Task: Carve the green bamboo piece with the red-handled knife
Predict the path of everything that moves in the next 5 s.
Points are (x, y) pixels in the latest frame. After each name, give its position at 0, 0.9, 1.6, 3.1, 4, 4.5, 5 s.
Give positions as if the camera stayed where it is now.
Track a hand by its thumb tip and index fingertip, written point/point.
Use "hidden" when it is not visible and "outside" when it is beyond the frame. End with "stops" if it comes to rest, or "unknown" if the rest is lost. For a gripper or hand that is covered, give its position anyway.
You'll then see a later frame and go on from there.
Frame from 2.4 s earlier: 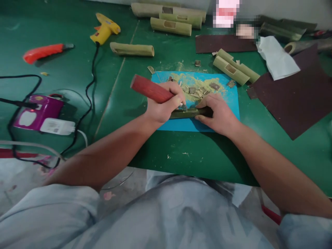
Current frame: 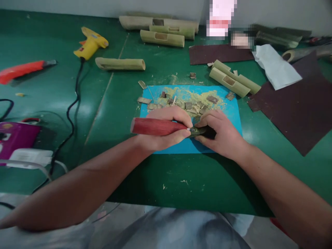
red-handled carving knife: (159, 127) (163, 142) (163, 138) (168, 110) (172, 116) (172, 118) (180, 116)
left hand: (191, 133)/(191, 129) (197, 139)/(198, 140) (196, 138)/(197, 137) (205, 107)/(194, 118) (205, 114)/(195, 124) (204, 119)/(196, 128) (203, 115)/(197, 123)
right hand: (196, 135)/(198, 130) (196, 135)/(198, 131) (197, 135)/(199, 131) (199, 135)/(202, 132) (196, 140)/(202, 139) (195, 139)/(201, 138) (194, 137)/(199, 136)

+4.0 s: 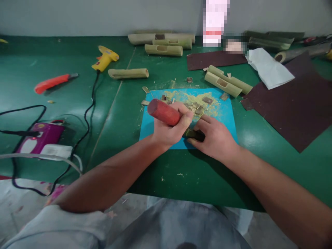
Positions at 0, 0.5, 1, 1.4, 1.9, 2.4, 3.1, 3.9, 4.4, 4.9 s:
red-handled carving knife: (167, 114) (167, 116) (175, 114) (176, 109) (173, 108) (168, 107) (171, 110) (168, 107) (166, 107) (169, 105)
right hand: (192, 138)/(197, 136) (191, 137)/(196, 136) (190, 134)/(195, 134) (190, 136)/(192, 133) (186, 136)/(191, 134) stops

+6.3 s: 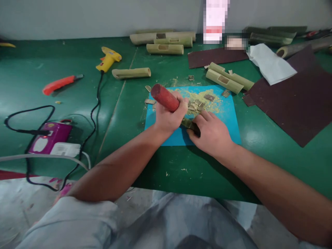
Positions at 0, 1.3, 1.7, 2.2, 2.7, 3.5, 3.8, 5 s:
red-handled carving knife: (167, 99) (173, 93) (161, 94) (172, 90) (162, 93) (159, 89) (162, 93) (143, 103)
left hand: (188, 98)/(182, 110) (188, 98)/(178, 111) (184, 93)/(180, 107) (189, 96)/(180, 109) (185, 91)/(180, 107) (181, 90)/(178, 105) (185, 91)/(181, 108) (169, 96)/(170, 109)
right hand: (190, 128)/(193, 127) (189, 128)/(193, 128) (189, 128)/(191, 127) (188, 129)/(191, 128) (188, 129)/(190, 128) (188, 128)/(190, 127) (188, 128)/(191, 127) (206, 116)/(200, 105)

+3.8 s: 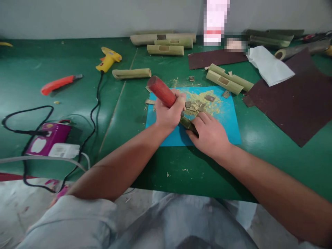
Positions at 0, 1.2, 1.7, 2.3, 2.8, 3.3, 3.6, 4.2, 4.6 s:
red-handled carving knife: (163, 93) (145, 103) (148, 109) (154, 105) (157, 105) (156, 105) (160, 105) (155, 101) (156, 104)
left hand: (186, 92)/(182, 108) (171, 96)/(171, 110) (173, 102)/(171, 111) (179, 100)/(176, 109) (181, 99)/(178, 109) (180, 100)/(178, 111) (184, 102)/(180, 113) (180, 99)/(178, 111) (181, 102)/(179, 113)
right hand: (188, 129)/(191, 127) (207, 116)/(201, 105) (200, 120)/(197, 113) (191, 130)/(193, 122) (192, 126)/(194, 121) (191, 129)/(190, 125) (190, 132)/(189, 126) (190, 133)/(191, 129) (191, 132)/(192, 130)

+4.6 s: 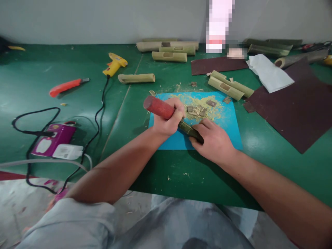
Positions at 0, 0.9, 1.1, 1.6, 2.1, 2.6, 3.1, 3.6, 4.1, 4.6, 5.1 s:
red-handled carving knife: (160, 109) (167, 103) (170, 103) (161, 96) (165, 98) (166, 100) (173, 94) (167, 99) (173, 99) stops
left hand: (184, 108)/(182, 117) (188, 104)/(181, 115) (189, 103)/(181, 115) (181, 101)/(179, 112) (185, 102)/(180, 113) (185, 104)/(182, 114) (187, 107)/(181, 116) (186, 103)/(183, 115) (190, 105)/(181, 115) stops

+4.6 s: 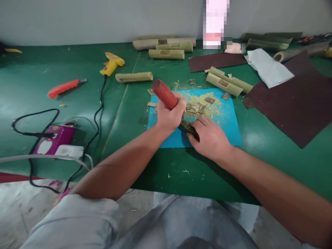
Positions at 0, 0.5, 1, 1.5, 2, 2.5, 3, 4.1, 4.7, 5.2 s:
red-handled carving knife: (166, 95) (168, 97) (165, 95) (172, 91) (166, 94) (166, 93) (166, 99) (163, 93) (164, 94) (168, 94)
left hand: (186, 99)/(181, 111) (187, 102)/(180, 113) (185, 99)/(181, 112) (188, 104)/(180, 114) (186, 98)/(182, 110) (187, 93)/(182, 109) (186, 101)/(179, 112) (185, 95)/(178, 110) (185, 92)/(180, 106) (189, 96)/(182, 110)

